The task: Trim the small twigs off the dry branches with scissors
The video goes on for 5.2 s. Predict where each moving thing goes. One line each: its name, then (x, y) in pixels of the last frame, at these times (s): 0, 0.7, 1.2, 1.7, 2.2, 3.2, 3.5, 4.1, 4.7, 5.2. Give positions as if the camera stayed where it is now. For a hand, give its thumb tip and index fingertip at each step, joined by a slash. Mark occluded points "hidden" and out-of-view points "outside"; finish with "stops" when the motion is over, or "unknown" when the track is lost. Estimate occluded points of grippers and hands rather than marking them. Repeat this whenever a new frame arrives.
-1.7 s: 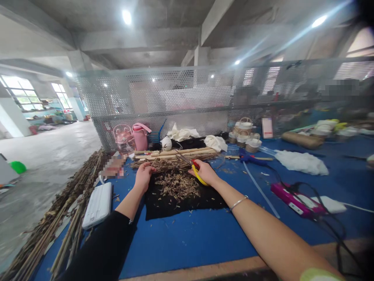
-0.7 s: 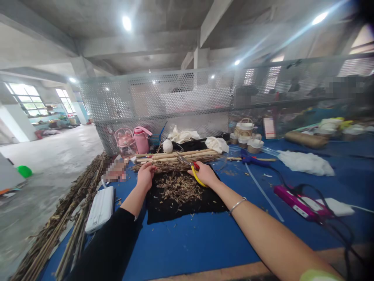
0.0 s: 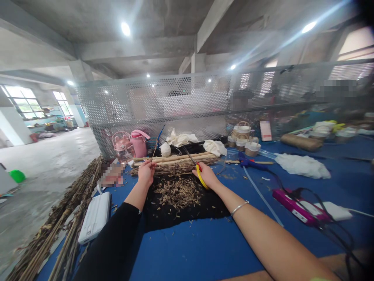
yellow-handled scissors: (196, 166) (193, 167) (206, 164) (208, 164) (189, 175) (185, 187) (186, 185) (185, 187) stops
thin dry branch: (154, 151) (162, 169) (181, 177) (187, 187) (183, 214) (178, 203) stops
left hand: (154, 163)/(151, 161) (155, 169)/(153, 166) (172, 187)/(171, 181) (184, 197)/(186, 196) (184, 194)/(184, 200) (179, 189)/(177, 194) (179, 190)/(178, 192) (179, 190)/(180, 193) stops
right hand: (194, 172)/(196, 170) (192, 172)/(196, 169) (194, 168)/(199, 170) (194, 169)/(201, 168) (180, 183)/(186, 184) (176, 199)/(184, 192) stops

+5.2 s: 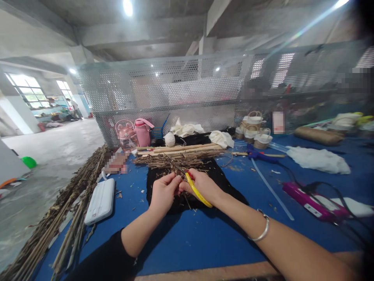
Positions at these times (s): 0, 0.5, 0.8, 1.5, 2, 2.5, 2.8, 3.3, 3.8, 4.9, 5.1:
left hand: (183, 177)/(183, 184) (182, 176)/(183, 178) (181, 176)/(182, 178) (180, 176)/(181, 175) (181, 176)/(183, 180) (179, 175)/(180, 179) (180, 175)/(181, 177) (182, 178)/(183, 178) stops

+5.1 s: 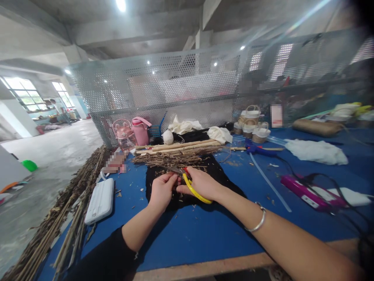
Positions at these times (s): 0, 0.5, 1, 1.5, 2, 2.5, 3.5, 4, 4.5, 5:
yellow-handled scissors: (186, 176) (186, 176) (185, 176) (186, 176) (185, 175) (184, 177) (190, 172) (189, 173) (183, 164) (184, 171)
thin dry branch: (176, 183) (176, 181) (174, 179) (176, 181) (176, 184) (175, 183) (177, 175) (178, 179) (175, 171) (174, 175)
left hand: (180, 174)/(181, 177) (177, 173)/(180, 177) (174, 170)/(174, 171) (177, 173)/(178, 172) (176, 173)/(177, 168) (176, 172)/(178, 172) (173, 170)/(176, 171) (182, 177)/(184, 184) (176, 172)/(181, 173) (177, 174)/(181, 177)
right hand: (177, 189)/(186, 178) (177, 186)/(187, 180) (177, 187)/(186, 177) (177, 186)/(186, 177) (177, 184)/(187, 180) (176, 186)/(186, 178) (180, 178)/(190, 178) (179, 181)/(188, 174) (176, 173)/(186, 169) (177, 179)/(187, 173)

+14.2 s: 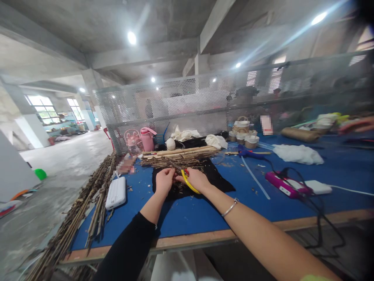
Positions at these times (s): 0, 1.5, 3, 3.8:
yellow-handled scissors: (183, 173) (182, 173) (183, 173) (192, 173)
left hand: (175, 169)/(176, 172) (174, 171)/(176, 174) (173, 172)/(175, 177) (165, 168)/(166, 169)
right hand: (177, 178)/(187, 176) (177, 182)/(184, 173) (177, 183)/(185, 174) (185, 177)/(194, 179)

